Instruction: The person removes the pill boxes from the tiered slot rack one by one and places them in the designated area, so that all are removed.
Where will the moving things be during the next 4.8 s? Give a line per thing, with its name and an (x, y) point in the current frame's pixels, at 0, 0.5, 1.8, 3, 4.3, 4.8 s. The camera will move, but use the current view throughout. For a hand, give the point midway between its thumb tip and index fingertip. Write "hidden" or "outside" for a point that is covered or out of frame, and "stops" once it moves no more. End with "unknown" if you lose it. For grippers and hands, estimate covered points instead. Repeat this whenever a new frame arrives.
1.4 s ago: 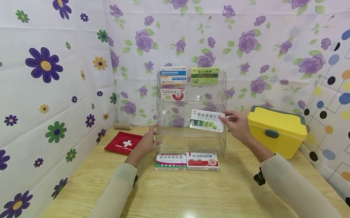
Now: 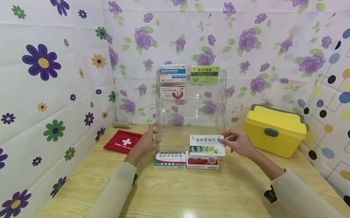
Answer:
white and green pill box: (207, 145) (206, 153) (200, 174) (185, 175) (171, 177) (169, 177)
right hand: (217, 138) (216, 145) (208, 161) (196, 165) (184, 171) (183, 171)

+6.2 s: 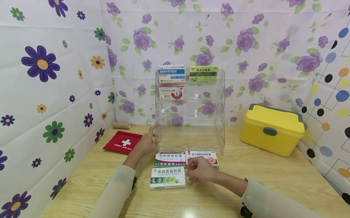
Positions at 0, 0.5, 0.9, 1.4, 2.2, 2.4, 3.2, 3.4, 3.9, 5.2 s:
right hand: (184, 170) (187, 159) (188, 153) (190, 141) (190, 124) (189, 120) (186, 103) (186, 101) (182, 97) (179, 90)

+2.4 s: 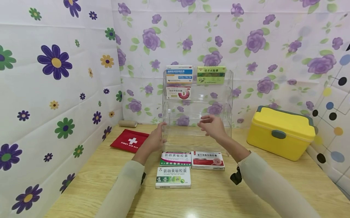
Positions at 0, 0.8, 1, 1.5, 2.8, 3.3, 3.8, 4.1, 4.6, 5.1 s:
white pill box with red swirl: (178, 93) (178, 93) (178, 93) (178, 93) (178, 93) (178, 94) (179, 94) (180, 94) (183, 91) (185, 86)
right hand: (196, 121) (193, 103) (194, 101) (189, 97) (186, 90) (184, 91) (186, 91) (187, 90) (191, 85) (193, 82)

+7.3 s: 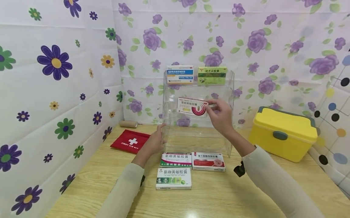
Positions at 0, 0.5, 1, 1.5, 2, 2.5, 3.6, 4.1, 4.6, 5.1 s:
white pill box with red swirl: (192, 107) (197, 116) (203, 126) (206, 136) (208, 148) (210, 160) (210, 175) (209, 175) stops
right hand: (202, 105) (209, 113) (214, 123) (217, 133) (219, 143) (221, 155) (219, 167) (218, 168) stops

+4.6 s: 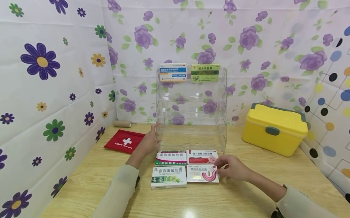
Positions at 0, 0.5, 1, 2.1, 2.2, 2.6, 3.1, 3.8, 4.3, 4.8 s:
right hand: (212, 167) (211, 167) (213, 164) (211, 141) (211, 138) (210, 124) (212, 108) (212, 95) (213, 84) (212, 75)

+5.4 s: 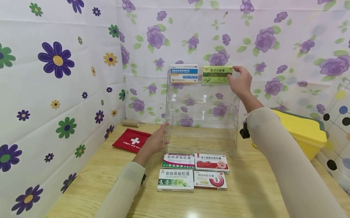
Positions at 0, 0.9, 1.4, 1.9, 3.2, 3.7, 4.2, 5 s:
lime green pill box: (218, 75) (218, 75) (217, 75) (217, 75) (224, 64) (229, 62) (228, 73) (225, 91)
right hand: (227, 71) (225, 68) (224, 70) (224, 70) (234, 60) (239, 57) (239, 68) (236, 86)

